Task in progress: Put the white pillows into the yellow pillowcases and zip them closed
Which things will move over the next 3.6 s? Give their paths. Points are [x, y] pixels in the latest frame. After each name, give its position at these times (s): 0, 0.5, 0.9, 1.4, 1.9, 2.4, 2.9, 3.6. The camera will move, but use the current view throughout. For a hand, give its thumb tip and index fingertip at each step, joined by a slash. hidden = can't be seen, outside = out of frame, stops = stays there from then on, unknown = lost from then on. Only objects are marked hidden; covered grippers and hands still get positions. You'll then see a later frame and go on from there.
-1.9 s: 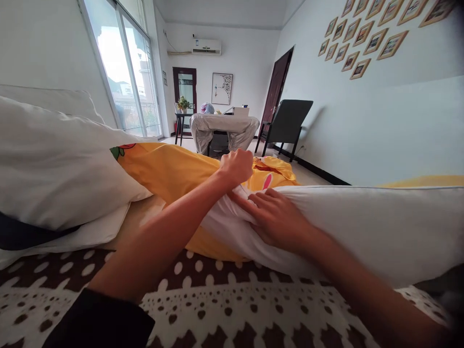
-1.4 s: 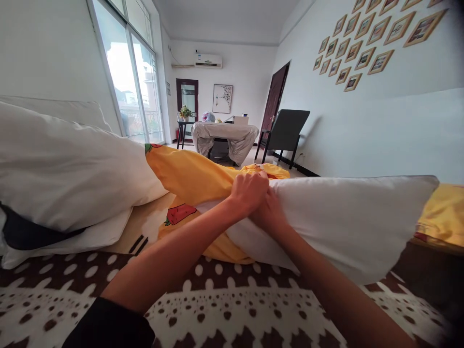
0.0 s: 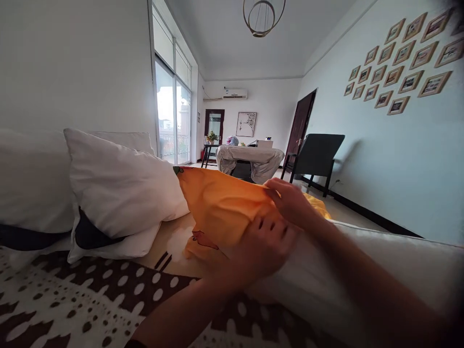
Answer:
white pillow: [326, 280] [363, 263] [323, 274] [314, 280] [323, 263] [311, 253] [303, 251] [306, 251]
yellow bunny-print pillowcase: [221, 208] [228, 206] [244, 204] [240, 215] [222, 229] [219, 232] [219, 233] [222, 235]
left hand: [284, 237]/[287, 232] [290, 238]/[294, 241] [238, 231]/[243, 226] [212, 182]/[213, 172] [180, 172]/[185, 177] [199, 197]/[196, 199] [189, 190]/[190, 199] [191, 195]/[197, 196]
right hand: [266, 187]/[268, 195] [265, 182]/[265, 188] [290, 190]/[290, 199] [279, 189]/[280, 189] [207, 180]/[209, 189] [216, 183]/[222, 197] [206, 199]/[217, 206] [218, 190]/[225, 204]

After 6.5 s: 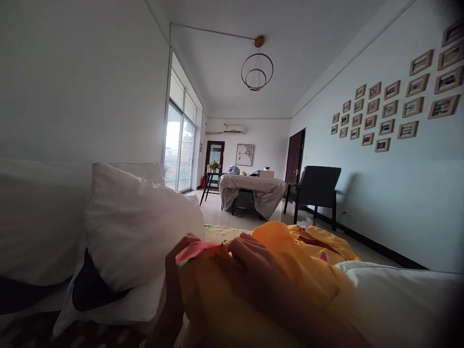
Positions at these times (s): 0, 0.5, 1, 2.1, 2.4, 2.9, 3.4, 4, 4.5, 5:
white pillow: [388, 302] [352, 290] [331, 273] [349, 268] [342, 281] [349, 287] [374, 282] [382, 325] [452, 302] [415, 308]
yellow bunny-print pillowcase: [250, 300] [266, 260] [236, 288] [250, 270] [244, 268] [249, 271] [247, 269] [249, 272] [256, 272] [252, 263]
right hand: [221, 256]/[234, 270] [211, 253]/[215, 264] [225, 248]/[233, 259] [263, 221]/[266, 223] [271, 271]/[260, 269] [288, 310]/[269, 304] [297, 240]/[288, 236] [284, 238]/[301, 244] [349, 292]/[331, 262] [314, 258]/[300, 249]

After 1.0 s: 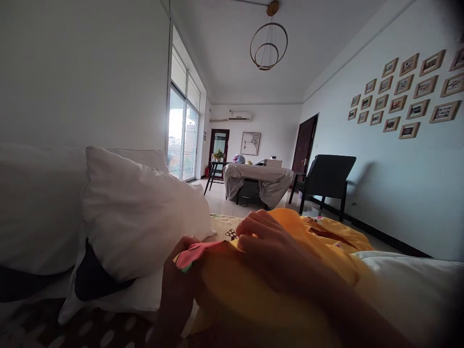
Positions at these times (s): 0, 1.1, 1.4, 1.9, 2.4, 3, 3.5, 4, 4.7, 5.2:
white pillow: [395, 290] [415, 281] [407, 299] [418, 308] [461, 306] outside outside outside outside outside
yellow bunny-print pillowcase: [254, 295] [268, 271] [261, 269] [267, 272] [264, 270] [264, 271] [271, 269] [268, 261] [276, 275] [273, 280]
left hand: [206, 248]/[199, 256] [201, 240]/[199, 266] [204, 240]/[199, 265] [209, 243]/[206, 266] [198, 250]/[205, 276] [197, 249]/[207, 268] [202, 247]/[203, 269] [227, 260]/[219, 263] [223, 248]/[217, 252] [213, 247]/[209, 247]
right hand: [239, 247]/[249, 260] [284, 215]/[287, 217] [298, 277]/[282, 273] [326, 330]/[296, 317] [332, 239]/[318, 233] [306, 234]/[326, 241] [398, 305]/[373, 266] [350, 261]/[330, 248] unknown

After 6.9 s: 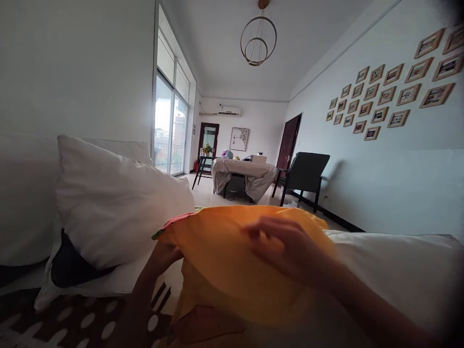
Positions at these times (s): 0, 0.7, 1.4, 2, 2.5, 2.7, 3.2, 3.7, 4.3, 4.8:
white pillow: [377, 276] [357, 268] [351, 262] [335, 258] [350, 262] [350, 263] [363, 267] [381, 311] [410, 335] [417, 318]
yellow bunny-print pillowcase: [239, 271] [236, 265] [235, 272] [233, 287] [240, 293] [240, 292] [246, 285] [257, 279] [259, 256] [235, 252]
left hand: [193, 249]/[190, 224] [179, 250]/[174, 254] [177, 237]/[181, 233] unknown
right hand: [246, 245]/[245, 244] [216, 205]/[231, 218] [198, 214]/[198, 219] [197, 236]/[198, 249] [217, 240]/[212, 247] [212, 244]/[209, 254] [204, 249]/[212, 252] [274, 238]/[295, 250] [323, 218]/[328, 231] [309, 276]/[290, 254]

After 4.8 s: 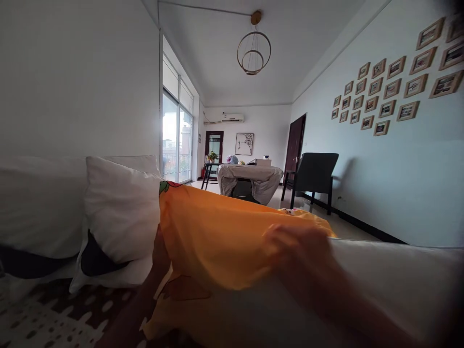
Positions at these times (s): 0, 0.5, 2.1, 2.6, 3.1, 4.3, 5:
white pillow: [355, 285] [327, 276] [320, 296] [324, 258] [323, 294] [321, 269] [313, 273]
yellow bunny-print pillowcase: [221, 242] [224, 239] [224, 242] [211, 219] [214, 224] [216, 270] [221, 291]
left hand: [167, 223]/[172, 222] [182, 246]/[183, 253] [200, 227]/[195, 224] unknown
right hand: [274, 256]/[260, 240] [237, 283]/[234, 284] [289, 227]/[284, 220] [322, 190]/[317, 182] [305, 208]/[299, 205] [266, 273]/[264, 279] [273, 289]/[266, 293]

